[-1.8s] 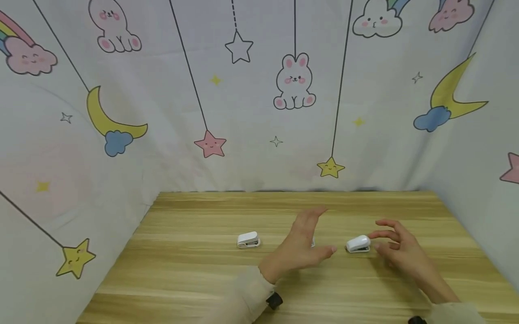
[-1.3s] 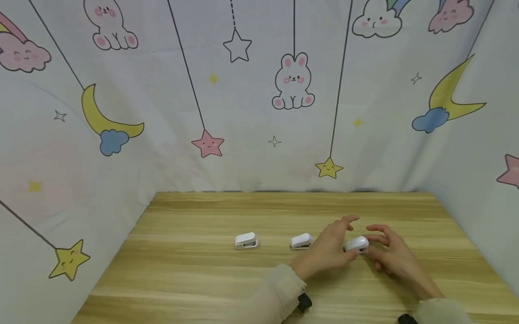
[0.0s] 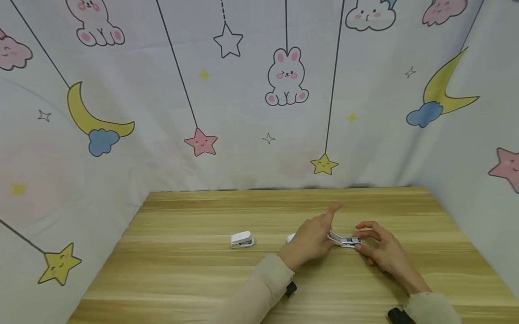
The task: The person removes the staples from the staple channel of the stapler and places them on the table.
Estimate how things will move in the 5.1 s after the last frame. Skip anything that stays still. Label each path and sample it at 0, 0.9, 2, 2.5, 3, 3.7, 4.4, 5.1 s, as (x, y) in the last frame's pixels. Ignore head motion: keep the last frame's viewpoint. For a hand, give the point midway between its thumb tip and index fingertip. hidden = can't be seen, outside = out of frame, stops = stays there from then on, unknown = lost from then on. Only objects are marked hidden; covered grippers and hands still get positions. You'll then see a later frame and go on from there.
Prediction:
silver strip of staples: hidden (352, 239) (361, 243) (362, 251) stops
left hand: (333, 222) (331, 223) (329, 225) (321, 226) (301, 226) (299, 230) (296, 229) (281, 229)
right hand: (349, 234) (348, 239) (354, 245) (355, 245) (349, 229) (308, 222) (301, 224) (300, 229)

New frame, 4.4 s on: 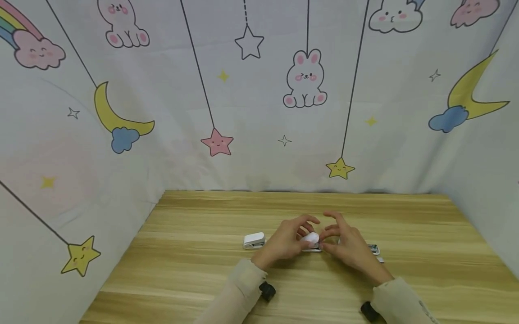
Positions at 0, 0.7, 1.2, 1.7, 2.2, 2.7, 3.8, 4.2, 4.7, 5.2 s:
small white stapler: (311, 242) (307, 244) (303, 244) (300, 244) (299, 243) (300, 244) (300, 244) (310, 244) stops
left hand: (311, 232) (295, 232) (292, 234) (290, 234) (291, 234) (290, 234) (289, 232) (278, 229) (261, 225) (258, 228)
right hand: (316, 228) (315, 233) (310, 245) (308, 246) (308, 246) (310, 239) (307, 245) (309, 239) (291, 228) (267, 224)

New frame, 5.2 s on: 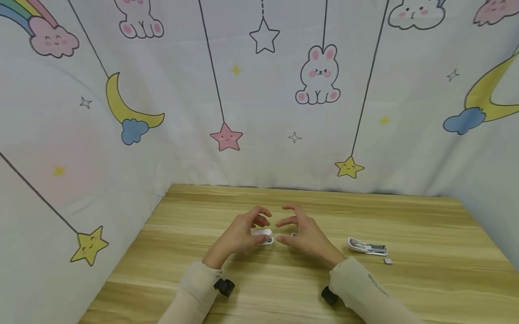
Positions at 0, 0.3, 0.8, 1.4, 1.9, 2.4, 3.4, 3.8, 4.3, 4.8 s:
small white stapler: (263, 237) (262, 236) (261, 235) (258, 236) (254, 236) (254, 236) (251, 236) (255, 236) (260, 237) (263, 236)
left hand: (265, 225) (265, 226) (262, 226) (247, 224) (239, 226) (240, 225) (241, 224) (242, 224) (253, 222) (262, 227)
right hand: (274, 221) (268, 223) (266, 225) (266, 228) (262, 236) (263, 236) (257, 238) (260, 232) (264, 228) (270, 221)

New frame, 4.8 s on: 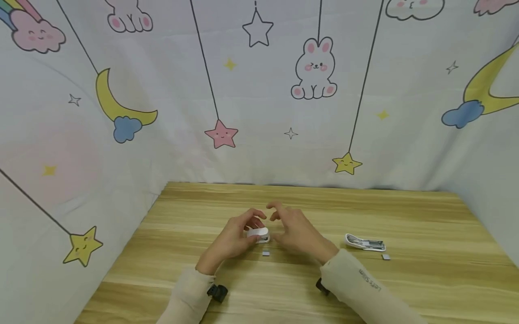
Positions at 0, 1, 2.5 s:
right hand: (266, 219) (328, 223) (260, 224)

